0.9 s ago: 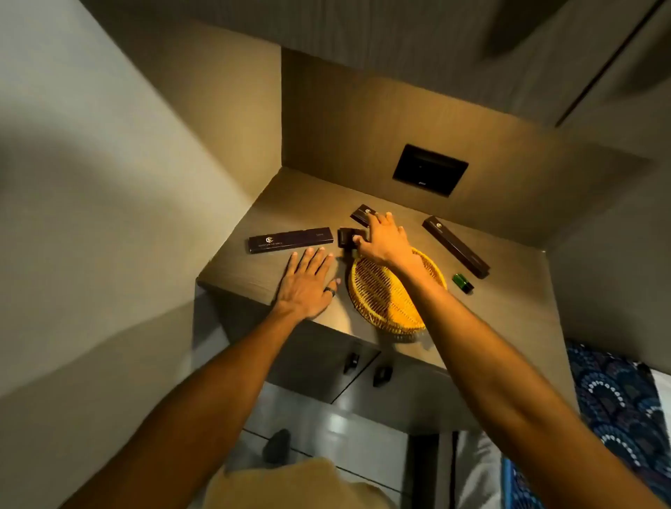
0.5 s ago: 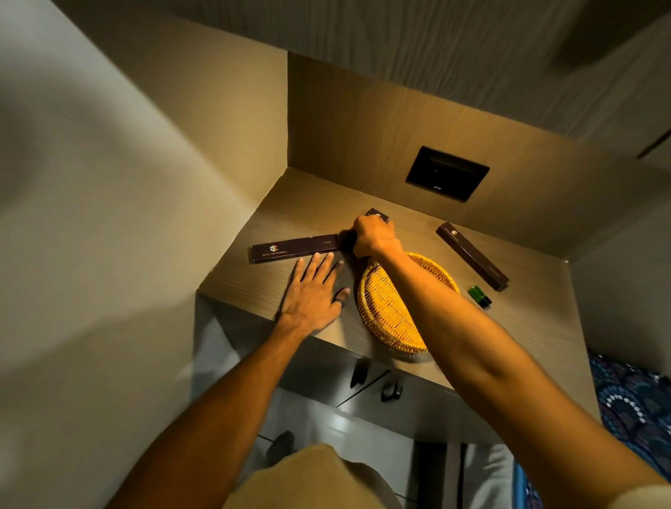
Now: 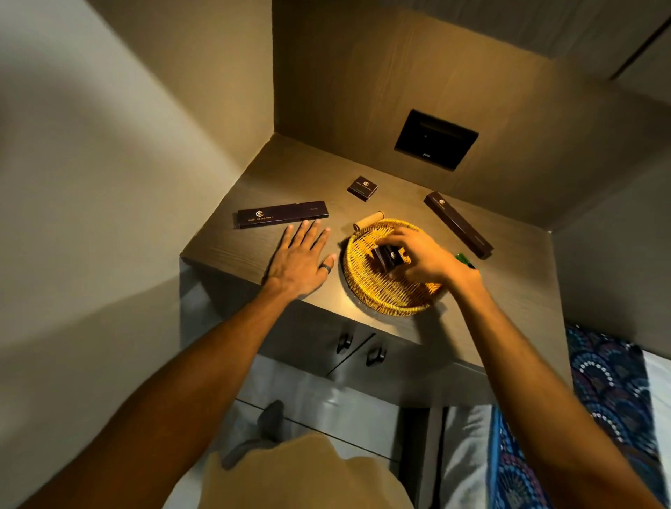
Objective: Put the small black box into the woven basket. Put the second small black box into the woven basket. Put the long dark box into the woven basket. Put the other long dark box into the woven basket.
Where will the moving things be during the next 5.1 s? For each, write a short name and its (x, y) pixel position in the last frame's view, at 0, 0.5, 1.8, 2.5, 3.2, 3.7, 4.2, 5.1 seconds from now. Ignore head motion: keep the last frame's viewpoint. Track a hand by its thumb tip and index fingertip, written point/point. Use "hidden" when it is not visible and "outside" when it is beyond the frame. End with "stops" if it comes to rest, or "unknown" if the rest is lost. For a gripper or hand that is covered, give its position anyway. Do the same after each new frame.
small black box: (389, 257) (376, 275) stops
small black box: (363, 188) (363, 188) (401, 263) stops
long dark box: (458, 224) (458, 224) (458, 224) (458, 224) (456, 188) (422, 281) (435, 276) (435, 276)
long flat dark box: (282, 214) (282, 214) (282, 214) (282, 214) (282, 214) (282, 214) (282, 214) (396, 203)
right hand: (392, 277)/(378, 244) (386, 290)/(366, 255) (413, 275)/(389, 249) (440, 219)/(464, 194) (471, 219)/(463, 194) (448, 276)/(424, 253) (296, 207)/(304, 174) (413, 211)/(406, 184)

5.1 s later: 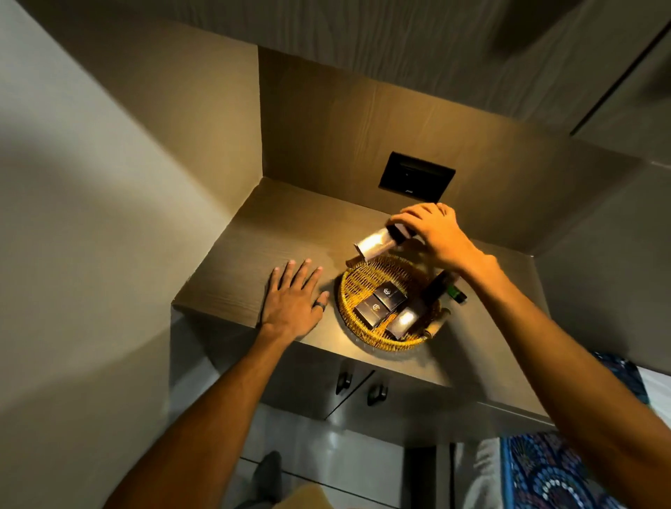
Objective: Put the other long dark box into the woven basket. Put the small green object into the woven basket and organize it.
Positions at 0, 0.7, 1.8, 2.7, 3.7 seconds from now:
long flat dark box: (386, 239) (382, 272) (397, 277) stops
small green bottle: (455, 293) hidden (426, 279) (448, 304) (448, 304)
left hand: (325, 292)/(318, 264) (324, 291)/(317, 263) (325, 291)/(318, 263) (364, 274)/(367, 244) (374, 291)/(360, 251)
right hand: (402, 246)/(393, 221) (402, 253)/(400, 227) (418, 281)/(414, 270) (408, 302)/(444, 295) (424, 280)/(441, 255)

